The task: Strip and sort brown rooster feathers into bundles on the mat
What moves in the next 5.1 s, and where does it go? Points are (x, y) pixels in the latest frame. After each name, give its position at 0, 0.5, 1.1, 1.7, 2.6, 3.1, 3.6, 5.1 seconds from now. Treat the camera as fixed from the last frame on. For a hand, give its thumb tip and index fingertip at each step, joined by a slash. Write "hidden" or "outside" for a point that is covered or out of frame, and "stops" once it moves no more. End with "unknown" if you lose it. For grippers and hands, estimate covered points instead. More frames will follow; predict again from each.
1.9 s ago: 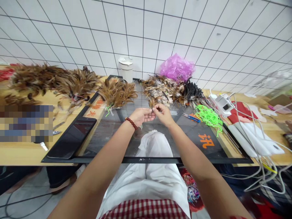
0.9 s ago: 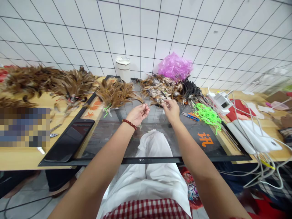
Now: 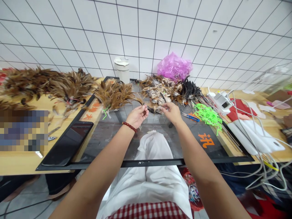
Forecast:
small bunch of brown feathers: (140, 101) (140, 101) (140, 101) (144, 101) (139, 102) (146, 103) (152, 105) (152, 106)
brown feather: hidden hidden hidden hidden (163, 98) (157, 99) hidden hidden
left hand: (145, 107)/(146, 106) (146, 107)/(146, 107) (147, 107)/(147, 107) (150, 107)/(151, 107) (145, 106)/(145, 105) (151, 108)/(150, 109) (155, 111)/(154, 113) (156, 114)/(156, 116)
right hand: (161, 109)/(161, 107) (160, 108)/(158, 102) (161, 105)/(161, 104) (153, 107)/(150, 107) (160, 105)/(159, 107) (153, 108)/(153, 109) (153, 110)/(153, 111) (155, 111)/(154, 113)

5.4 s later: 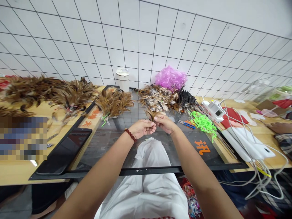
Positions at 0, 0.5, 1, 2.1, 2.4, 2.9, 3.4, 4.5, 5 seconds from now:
small bunch of brown feathers: (151, 115) (155, 114) (148, 111) (146, 109) (147, 108) (137, 108) (147, 110) (136, 107) (137, 107)
curved black feather: hidden hidden hidden hidden hidden (151, 123) (151, 113) hidden hidden
left hand: (155, 125)/(155, 126) (156, 122)/(155, 124) (151, 116)/(151, 118) (150, 116)/(151, 117) (150, 115)/(150, 116) (143, 112)/(143, 113) (150, 116)/(150, 117) (142, 113)/(142, 113) (142, 113)/(142, 113)
right hand: (153, 119)/(155, 122) (152, 117)/(154, 119) (149, 120)/(152, 107) (151, 114)/(151, 116) (153, 113)/(152, 114) (157, 125)/(157, 126) (151, 115)/(152, 117) (158, 114)/(158, 116) (158, 120)/(157, 119)

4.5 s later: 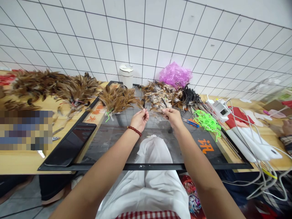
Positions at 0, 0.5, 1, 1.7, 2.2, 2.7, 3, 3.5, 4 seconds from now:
small bunch of brown feathers: (140, 103) (141, 103) (143, 104) (148, 105) (151, 107) (154, 107) (156, 108) (153, 107) (148, 105)
left hand: (146, 109)/(146, 110) (145, 109)/(146, 110) (148, 110)/(148, 111) (153, 111)/(152, 112) (155, 112)/(154, 113) (154, 113)/(155, 114) (156, 114)/(155, 116) (154, 113)/(154, 115) (152, 112)/(151, 113)
right hand: (162, 111)/(162, 113) (162, 117)/(161, 116) (158, 111)/(161, 115) (154, 114)/(159, 119) (152, 117)/(157, 121) (155, 111)/(161, 118) (157, 110)/(160, 116) (157, 111)/(159, 117) (158, 110)/(157, 113)

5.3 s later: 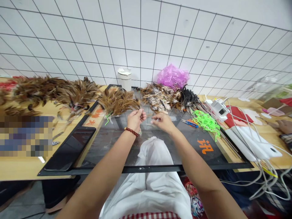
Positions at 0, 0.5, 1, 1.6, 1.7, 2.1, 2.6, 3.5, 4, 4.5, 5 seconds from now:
small bunch of brown feathers: (136, 105) (149, 110) (145, 106) (142, 106) (144, 107) (148, 108) (135, 104) (150, 111) (145, 107) (138, 105) (140, 105)
left hand: (143, 109)/(143, 110) (153, 116)/(151, 118) (149, 114)/(148, 116) (148, 112)/(147, 114) (149, 113)/(149, 115) (152, 115)/(151, 118) (143, 108)/(142, 110) (151, 119)/(151, 120) (147, 115)/(148, 116) (144, 110)/(143, 111) (145, 111)/(145, 112)
right hand: (151, 122)/(151, 119) (153, 118)/(153, 118) (157, 113)/(154, 111) (152, 111)/(154, 113) (152, 112)/(154, 113) (151, 113)/(153, 113) (162, 110)/(162, 113) (152, 117)/(150, 118) (157, 130)/(157, 131) (189, 146)/(186, 147) (159, 121)/(161, 121)

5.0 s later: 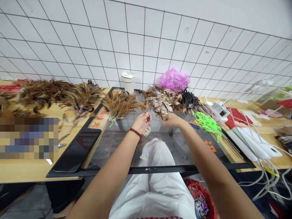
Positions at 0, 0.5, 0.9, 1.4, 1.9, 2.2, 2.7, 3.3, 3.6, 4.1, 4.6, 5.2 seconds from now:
small bunch of brown feathers: (144, 107) (153, 111) (155, 112) (151, 111) (158, 115) (158, 113) (163, 115) (155, 111) (155, 111) (146, 108) (140, 108) (142, 108)
left hand: (149, 113)/(149, 114) (157, 117)/(156, 119) (159, 119)/(159, 121) (155, 116)/(155, 117) (160, 122)/(159, 125) (160, 121)/(160, 124) (162, 124)/(163, 125) (159, 117)/(159, 119) (159, 117)/(159, 119) (152, 113)/(153, 115) (148, 112)/(148, 114) (149, 111)/(150, 114)
right hand: (162, 123)/(164, 123) (160, 116)/(159, 117) (158, 116)/(157, 117) (158, 123)/(157, 121) (161, 122)/(159, 121) (164, 118)/(161, 116) (163, 121)/(161, 123) (157, 122)/(159, 113) (156, 123)/(159, 111) (162, 118)/(163, 112) (161, 125)/(161, 125) (169, 125)/(167, 124)

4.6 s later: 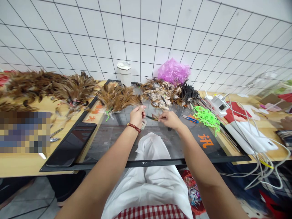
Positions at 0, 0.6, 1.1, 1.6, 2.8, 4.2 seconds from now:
small bunch of brown feathers: (136, 101) (139, 101) (146, 101) (147, 102) (153, 105) (144, 101)
black-tipped brown feather: (152, 118) (156, 122) stops
left hand: (145, 105)/(146, 107) (146, 104)/(147, 107) (152, 107)/(152, 109) (154, 109)/(154, 111) (158, 111)/(158, 114) (149, 107)/(150, 109)
right hand: (159, 119)/(159, 119) (167, 118)/(165, 118) (163, 112)/(165, 114) (164, 113)/(166, 113) (158, 114)/(158, 107) (162, 117)/(160, 117)

